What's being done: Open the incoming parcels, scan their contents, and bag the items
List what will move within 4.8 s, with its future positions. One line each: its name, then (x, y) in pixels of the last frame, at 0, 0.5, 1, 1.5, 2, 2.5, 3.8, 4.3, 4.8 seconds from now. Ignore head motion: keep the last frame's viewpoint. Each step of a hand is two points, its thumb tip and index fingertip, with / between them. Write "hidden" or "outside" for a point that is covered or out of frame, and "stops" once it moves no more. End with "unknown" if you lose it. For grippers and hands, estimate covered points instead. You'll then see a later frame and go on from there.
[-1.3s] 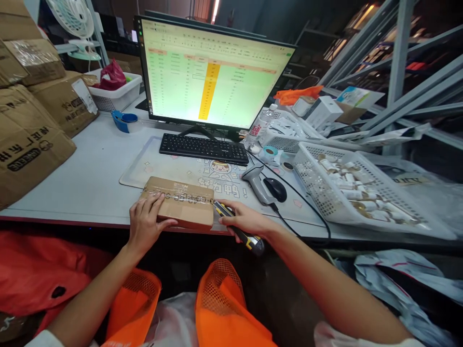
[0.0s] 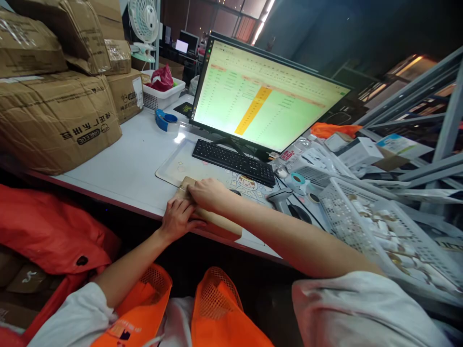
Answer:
small brown cardboard box: (210, 216) (212, 210) (210, 210) (209, 207) (216, 203) (208, 205) (202, 212) (208, 217) (212, 211)
yellow and black utility knife: (233, 193) hidden hidden hidden (282, 216) stops
left hand: (203, 219)/(198, 206) (202, 219)/(199, 205) (217, 230)/(214, 210) (217, 229)/(213, 211) (213, 216)/(216, 194) (200, 229)/(204, 206) (203, 226)/(205, 227) (213, 245)/(213, 222) unknown
right hand: (196, 194)/(196, 195) (271, 229)/(252, 217) (242, 200)/(241, 190) (225, 185)/(225, 186) (222, 177)/(224, 183) (221, 173)/(223, 180) (208, 195)/(203, 187) (227, 195)/(219, 190) (254, 221)/(241, 221)

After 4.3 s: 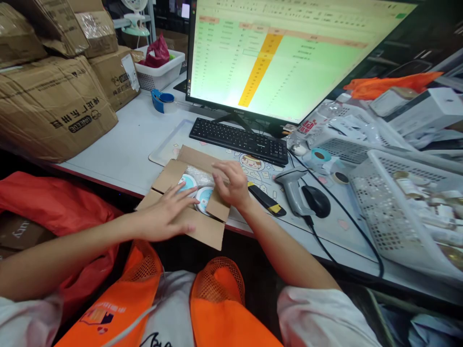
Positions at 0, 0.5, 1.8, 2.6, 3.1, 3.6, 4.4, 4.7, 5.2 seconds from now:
small brown cardboard box: (192, 198) (194, 190) (184, 190) (168, 182) (166, 185) (163, 185) (144, 178) (136, 177) (131, 176)
round white jar with blue label: (205, 200) (205, 200) (206, 197) (208, 169) stops
round white jar with blue label: (187, 184) (187, 184) (187, 184) (187, 184) (232, 148) (227, 149) (228, 183) (270, 160) (215, 170)
clear bubble wrap: (200, 176) (200, 176) (200, 176) (200, 176) (220, 171) (218, 170) (208, 169) (247, 151) (251, 159)
right hand: (212, 174)/(207, 169) (239, 201)/(225, 201) (210, 214)/(202, 184) (210, 162)/(213, 141) (221, 161)/(222, 138) (221, 148)/(220, 136) (222, 191)/(217, 177) (254, 166)/(258, 154) (210, 179)/(214, 157)

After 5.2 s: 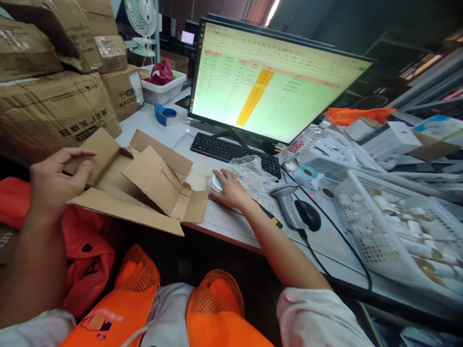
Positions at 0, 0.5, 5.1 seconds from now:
round white jar with blue label: (216, 183) hidden (227, 184)
small bottle with white cap: hidden (169, 196) (202, 166)
left hand: (91, 161)/(94, 151) (111, 149)/(123, 142) outside
right hand: (212, 192)/(215, 171) (174, 191)/(170, 193) (183, 290)/(185, 288)

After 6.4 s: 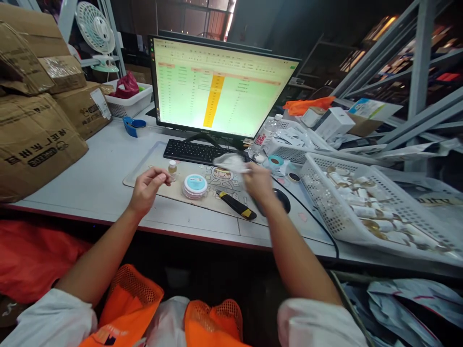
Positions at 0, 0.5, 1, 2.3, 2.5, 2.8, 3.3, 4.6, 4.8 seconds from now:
round white jar with blue label: (195, 192) (195, 189) (200, 191) (197, 199) (196, 192) (197, 190) (140, 183) (135, 182) (135, 182)
round white jar with blue label: (195, 183) (194, 182) (200, 184) (197, 192) (196, 186) (196, 184) (137, 177) stops
gray barcode scanner: (260, 192) (260, 192) (260, 192) (238, 179) (247, 172) (245, 183) (242, 178) (236, 176) (237, 181)
left hand: (168, 176)/(172, 181) (197, 188)/(193, 175) (202, 200)/(206, 185) (199, 210)/(208, 191) (200, 201)/(202, 180) (199, 201)/(202, 179) (145, 189)/(140, 171) (180, 163)/(176, 164) (176, 160)/(170, 154)

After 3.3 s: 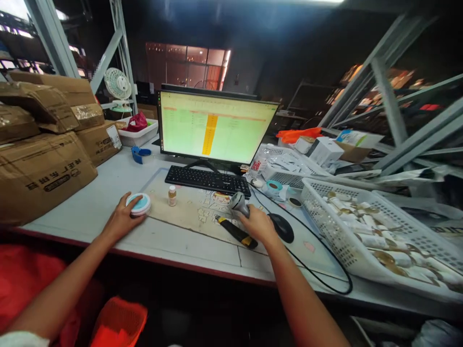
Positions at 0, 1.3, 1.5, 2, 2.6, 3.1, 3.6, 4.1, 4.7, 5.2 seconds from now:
round white jar with blue label: (137, 202) (136, 201) (136, 201) (140, 203) (140, 204) (142, 203) (142, 204) (178, 201) (204, 204) (203, 199)
gray barcode scanner: (240, 205) (234, 205) (236, 209) (245, 215) stops
left hand: (144, 215)/(141, 197) (179, 190)/(176, 190) (176, 188)/(171, 181) (147, 208)/(143, 196) (148, 208)/(141, 197) (148, 208)/(139, 196) (150, 210)/(139, 195) (178, 211)/(173, 188) (201, 211)/(209, 197) (196, 195)/(201, 191)
right hand: (244, 217)/(246, 214) (235, 216)/(238, 208) (241, 217)/(245, 205) (277, 223)/(279, 214) (279, 225)/(277, 216) (279, 226)/(276, 217) (251, 193)/(248, 190) (218, 189)/(215, 180) (210, 200)/(201, 193) (196, 214)/(202, 194)

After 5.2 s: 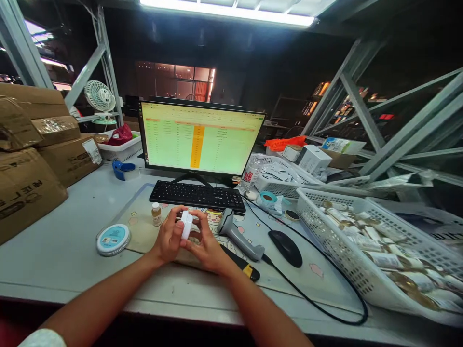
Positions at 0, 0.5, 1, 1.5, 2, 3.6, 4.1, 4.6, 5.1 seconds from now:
round white jar with blue label: (114, 239) (114, 239) (114, 239) (114, 239) (114, 239) (114, 239) (112, 238) (185, 241) (194, 227)
round white jar with blue label: (187, 226) (200, 218) (191, 221) (189, 226) (198, 222) (184, 231) (184, 235) hidden hidden
left hand: (180, 219)/(186, 211) (175, 214)/(180, 214) (187, 227)/(189, 228) (185, 225)/(188, 227) (181, 219)/(181, 220) (196, 244)/(204, 219) (123, 244)/(109, 218) (194, 255)/(203, 222) (188, 205)/(193, 198)
right hand: (180, 244)/(187, 216) (215, 224)/(204, 202) (190, 233)/(195, 207) (187, 241)/(191, 213) (208, 226)/(202, 204) unknown

